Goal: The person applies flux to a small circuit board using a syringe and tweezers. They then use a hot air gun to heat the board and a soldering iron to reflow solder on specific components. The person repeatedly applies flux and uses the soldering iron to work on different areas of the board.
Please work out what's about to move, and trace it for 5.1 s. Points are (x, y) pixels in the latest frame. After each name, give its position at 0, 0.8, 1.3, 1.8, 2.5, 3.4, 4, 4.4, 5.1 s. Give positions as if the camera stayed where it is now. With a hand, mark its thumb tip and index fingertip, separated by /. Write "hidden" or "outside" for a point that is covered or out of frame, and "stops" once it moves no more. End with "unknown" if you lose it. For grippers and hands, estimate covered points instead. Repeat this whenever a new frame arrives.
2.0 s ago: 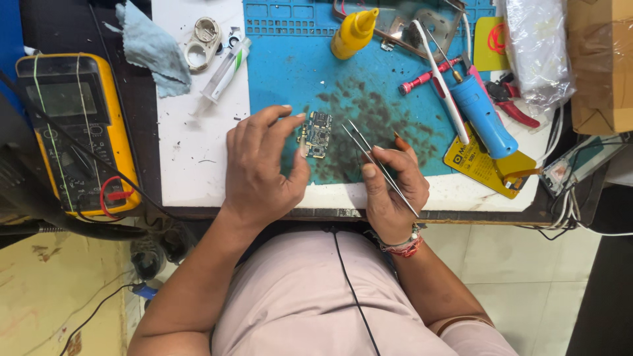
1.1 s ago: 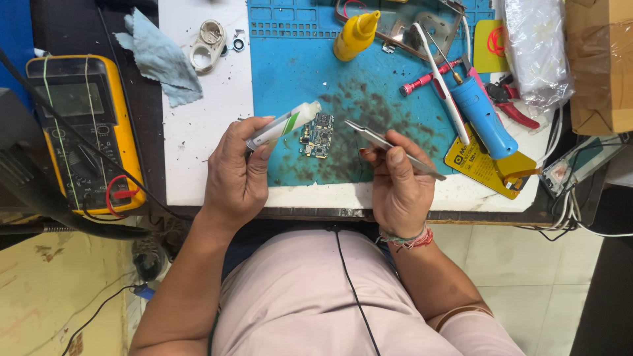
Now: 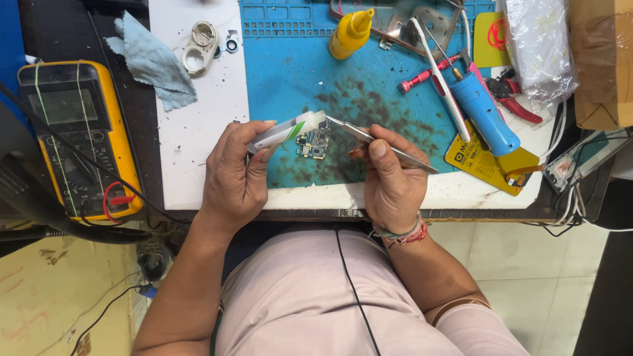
clear flux syringe: (283, 133) (284, 135) (283, 135) (283, 136) (281, 135) (229, 92) (225, 99) stops
metal tweezers: (382, 144) (384, 151) (379, 151) (377, 150) (374, 151) (389, 158) (369, 177) (365, 180) (362, 183)
left hand: (270, 145)/(268, 125) (270, 146)/(270, 129) (269, 147)/(270, 128) (269, 148)/(270, 129) (269, 147)/(270, 131) (226, 119)/(210, 88) (315, 167)/(290, 135) stops
right hand: (380, 150)/(377, 130) (384, 159)/(385, 136) (381, 157)/(377, 134) (378, 156)/(375, 135) (374, 158)/(373, 136) (386, 161)/(382, 144) (358, 175)/(360, 163) (355, 179)/(354, 167) (355, 184)/(351, 170)

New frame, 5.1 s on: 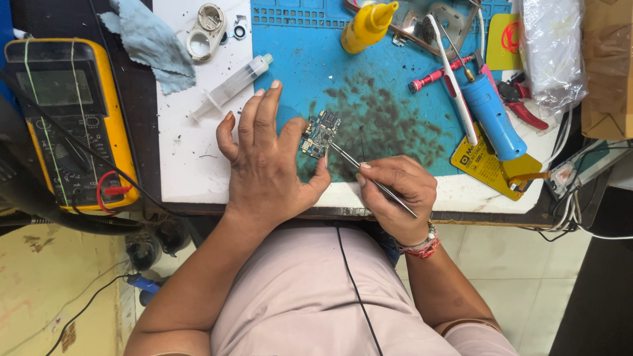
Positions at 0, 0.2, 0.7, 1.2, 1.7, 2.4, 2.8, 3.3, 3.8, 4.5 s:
metal tweezers: (373, 180) (374, 180) (375, 180) (377, 178) (377, 177) (377, 181) (375, 183) (374, 185) (375, 183) (422, 83)
right hand: (365, 181)/(363, 167) (364, 180)/(365, 167) (368, 180)/(366, 167) (367, 178)/(366, 165) (368, 175)/(367, 163) (366, 179)/(365, 167) (366, 182)/(364, 168) (364, 183)/(365, 171) (364, 181)/(365, 169) (398, 139)/(426, 110)

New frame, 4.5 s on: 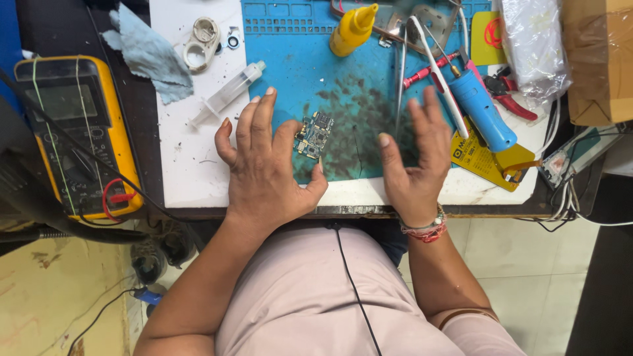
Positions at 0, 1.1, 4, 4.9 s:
left hand: (318, 168)/(294, 130) outside (167, 47)/(138, 12) (310, 161)/(290, 120)
right hand: (386, 137)/(410, 107) (355, 163)/(367, 144) unknown

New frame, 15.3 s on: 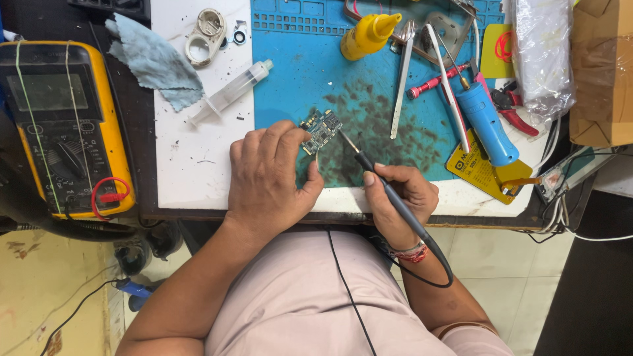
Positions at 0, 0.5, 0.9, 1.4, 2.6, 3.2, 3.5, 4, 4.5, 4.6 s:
clear flux syringe: (231, 92) (231, 92) (231, 92) (231, 92) (234, 88) (292, 122) stops
metal tweezers: (403, 80) (403, 80) (403, 80) (403, 80) (403, 80) (404, 72) (409, 88) (392, 110) (369, 139) (370, 139)
dark grey soldering iron: (391, 194) (391, 193) (391, 192) (391, 192) (395, 191) (407, 108) (424, 115) (424, 147) (407, 169) (408, 169)
left hand: (313, 167)/(304, 134) (312, 166)/(303, 133) (312, 166)/(304, 135) (313, 166)/(304, 135) (247, 112)/(222, 84) (287, 133)/(283, 104) (284, 133)/(284, 105) stops
right hand: (371, 173)/(379, 167) (372, 173)/(380, 169) (371, 172)/(379, 166) (370, 173)/(379, 166) (377, 176)/(387, 159) (387, 99)/(415, 75) (412, 104)/(429, 89) (405, 127)/(420, 120) (382, 149)/(402, 142) (381, 148)/(402, 141)

